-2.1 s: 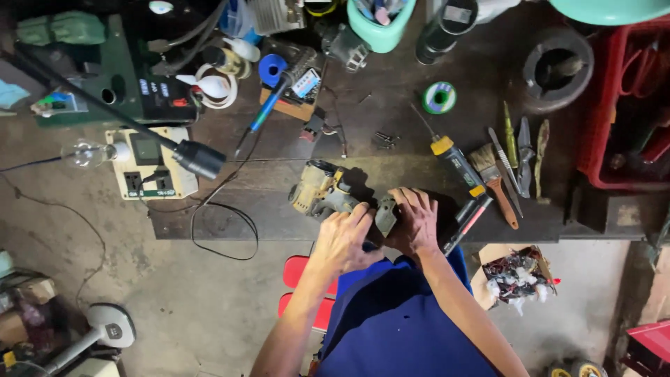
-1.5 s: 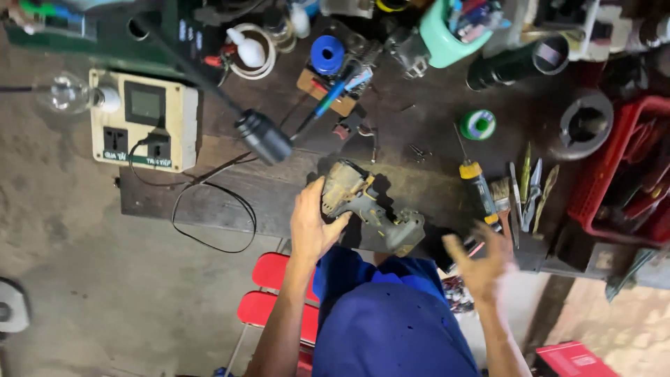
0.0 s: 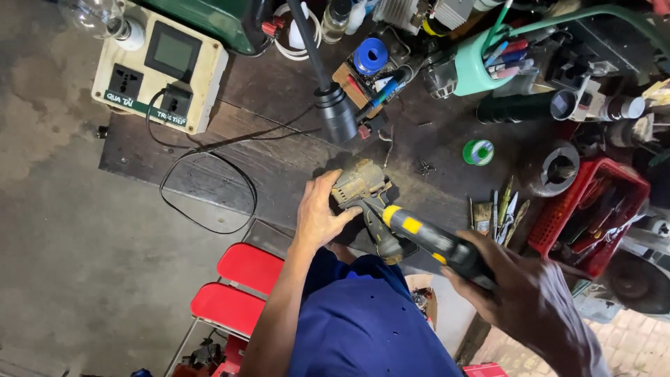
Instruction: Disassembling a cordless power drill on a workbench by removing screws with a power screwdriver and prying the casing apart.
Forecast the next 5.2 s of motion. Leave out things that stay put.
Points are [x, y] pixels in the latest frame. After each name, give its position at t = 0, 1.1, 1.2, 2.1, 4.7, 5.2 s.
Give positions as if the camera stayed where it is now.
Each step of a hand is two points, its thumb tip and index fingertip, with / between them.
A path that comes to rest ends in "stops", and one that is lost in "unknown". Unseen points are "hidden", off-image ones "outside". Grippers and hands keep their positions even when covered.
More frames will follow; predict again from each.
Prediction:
worn yellow and grey cordless drill: [368, 204] [364, 199] [364, 199] [364, 201] [357, 216] [362, 214]
black and yellow power screwdriver: [438, 243] [390, 230] [392, 230] [402, 230] hidden [460, 270]
long metal screwdriver bit: [374, 206] hidden hidden hidden hidden [389, 230]
left hand: [360, 212]/[339, 172] [358, 211]/[338, 171] [358, 211]/[338, 171] [359, 212]/[338, 172] [339, 220]/[316, 185] [348, 220]/[328, 188]
right hand: [450, 276]/[457, 236] [413, 273]/[414, 207] [414, 275]/[416, 203] [420, 271]/[425, 212] unknown

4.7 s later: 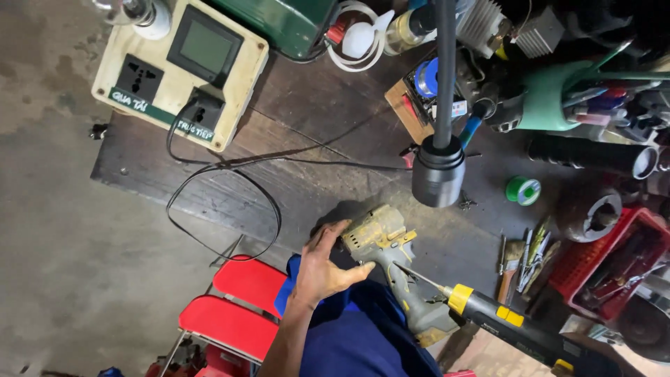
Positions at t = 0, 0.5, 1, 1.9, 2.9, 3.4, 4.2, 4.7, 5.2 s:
worn yellow and grey cordless drill: [392, 260] [395, 256] [396, 253] [393, 246] stops
black and yellow power screwdriver: hidden [499, 330] [477, 327] [439, 320] [436, 318] [463, 326] [469, 270] [541, 317] [552, 331]
long metal screwdriver bit: hidden [419, 272] [410, 269] [398, 263] [397, 263] [404, 266] [514, 287] [588, 301] [589, 283]
left hand: [372, 263]/[348, 221] [377, 260]/[361, 224] [378, 260]/[364, 219] [379, 256]/[364, 218] [375, 260]/[363, 217] [372, 261]/[361, 218] [484, 270]/[477, 250] [502, 278]/[506, 275] [533, 292]/[532, 293]

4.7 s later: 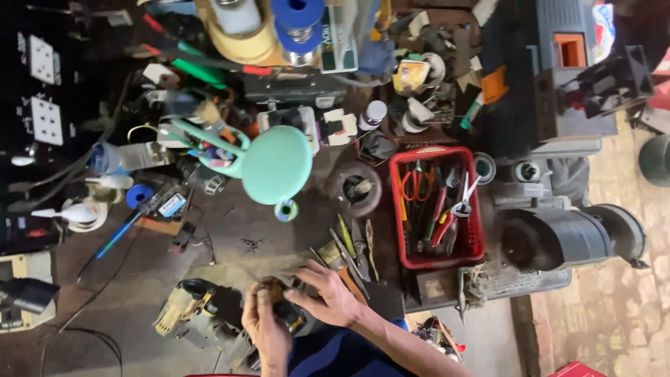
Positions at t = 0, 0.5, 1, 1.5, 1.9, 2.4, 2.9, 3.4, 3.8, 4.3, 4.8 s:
black and yellow power screwdriver: [287, 309] [315, 312] [322, 305] [323, 314] [305, 321] [303, 313] [303, 288] [301, 284] [293, 289] stops
long metal screwdriver bit: [281, 281] [304, 260] [317, 253] [367, 209] [318, 251] [305, 251] [299, 256] [330, 249] [402, 191] [500, 112] [451, 108]
left hand: [263, 292]/[271, 286] [301, 286]/[301, 287] [310, 284]/[311, 282] [319, 291]/[319, 293] [301, 304]/[298, 300] [293, 294]/[290, 290] [283, 259]/[283, 257] [284, 263]/[276, 258] [281, 269]/[269, 271] stops
right hand: [289, 294]/[282, 273] [301, 268]/[303, 272] [312, 262]/[316, 266] [361, 213]/[358, 208] [321, 259]/[324, 253] [307, 263]/[316, 254] [306, 279]/[307, 276] [333, 257]/[328, 253] [447, 157]/[442, 177] [481, 111]/[479, 109] [446, 115]/[447, 122]

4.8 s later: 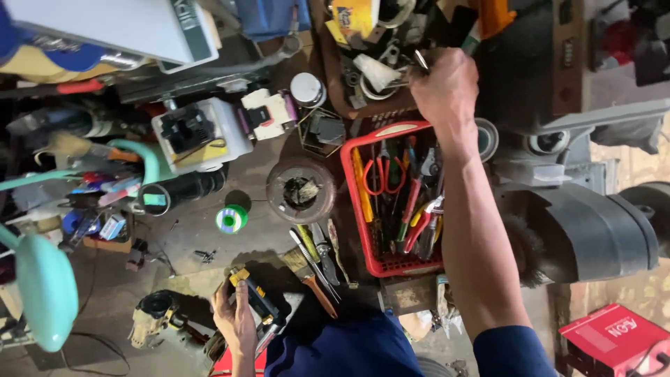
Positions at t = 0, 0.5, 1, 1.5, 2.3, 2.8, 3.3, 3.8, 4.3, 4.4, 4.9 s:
black and yellow power screwdriver: [258, 301] [256, 302] [193, 339] [193, 339] [193, 339] [193, 339] [193, 339] [185, 344] outside outside outside
long metal screwdriver bit: [422, 61] [446, 54] [314, 249] [376, 96] hidden hidden hidden hidden hidden hidden hidden
long thin screwdriver bit: [416, 78] [406, 83] [291, 266] [248, 285] [238, 302] [232, 313] [199, 326] [157, 333] [129, 361] [123, 368] outside
left hand: [240, 284]/[231, 278] [242, 286]/[232, 278] [299, 282]/[294, 262] [255, 293]/[272, 278] [252, 297]/[260, 286] [241, 317]/[240, 307] [213, 329]/[211, 319] [162, 334]/[167, 322] [129, 362]/[133, 353] [122, 370]/[127, 361] outside
right hand: [415, 73]/[416, 84] [434, 51]/[427, 56] [296, 259]/[291, 254] [378, 82]/[372, 77] [395, 63]/[400, 65] [416, 85]/[424, 65] [274, 319]/[286, 283] [272, 307]/[260, 285] [216, 356]/[193, 342] [212, 363]/[190, 345] outside/[168, 371]

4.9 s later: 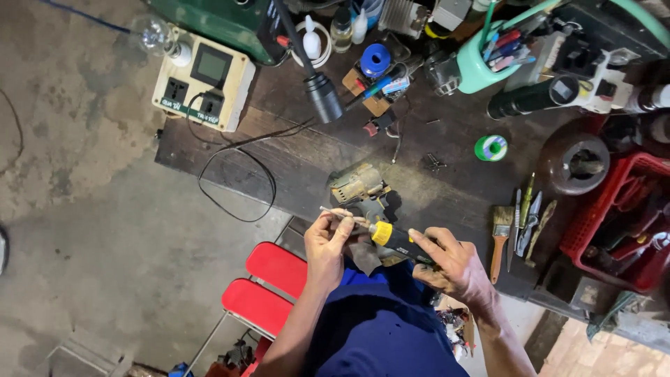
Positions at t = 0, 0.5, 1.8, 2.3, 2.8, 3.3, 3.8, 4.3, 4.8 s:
worn yellow and grey cordless drill: [363, 195] [363, 195] [363, 195] [370, 203] stops
black and yellow power screwdriver: [404, 243] [417, 268] [399, 283] [444, 275] [417, 245] [366, 230] [366, 224] [366, 223] [371, 227]
long thin screwdriver bit: [341, 216] hidden hidden [386, 227] [374, 212] [353, 205] hidden hidden hidden
left hand: [355, 216]/[354, 217] [359, 257]/[370, 251] [344, 261]/[344, 260] [347, 221]/[330, 185] [356, 214]/[338, 180] [351, 217]/[338, 179] stops
right hand: [415, 263]/[412, 235] [429, 292]/[421, 257] [432, 314]/[428, 274] [471, 323]/[483, 290] [449, 289]/[458, 254] [394, 284]/[401, 236] [398, 277]/[402, 218] [392, 283]/[401, 219] [395, 284]/[405, 234]

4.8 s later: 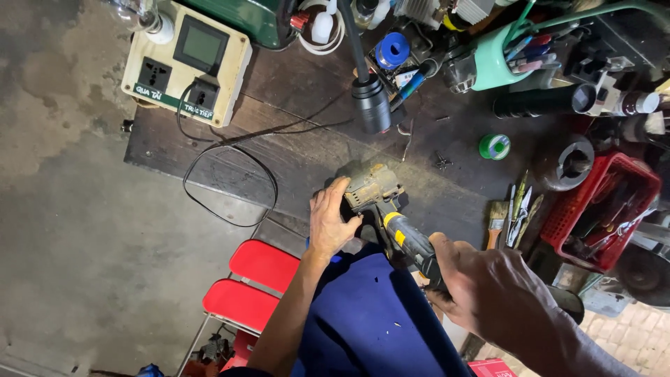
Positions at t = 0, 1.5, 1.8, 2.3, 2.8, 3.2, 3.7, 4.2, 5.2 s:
worn yellow and grey cordless drill: [378, 200] [378, 204] [381, 206] [381, 205] [390, 204] [408, 208] [391, 212] [396, 213] [399, 198]
black and yellow power screwdriver: [411, 241] [457, 232] [468, 214] stops
long thin screwdriver bit: hidden [417, 194] [428, 182] stops
left hand: [358, 218]/[348, 179] [406, 260]/[408, 233] [412, 258]/[410, 231] [422, 252]/[413, 233] [423, 255]/[412, 241] [406, 246]/[423, 196] [351, 216]/[382, 176] [357, 214]/[388, 175] [397, 227]/[409, 224]
right hand: [430, 294]/[443, 245] [470, 242]/[468, 250] [464, 246]/[493, 230] [401, 234]/[419, 212] [441, 239]/[427, 212] [411, 236]/[428, 212] [397, 240]/[422, 208] [399, 238]/[421, 207] [406, 236]/[422, 208]

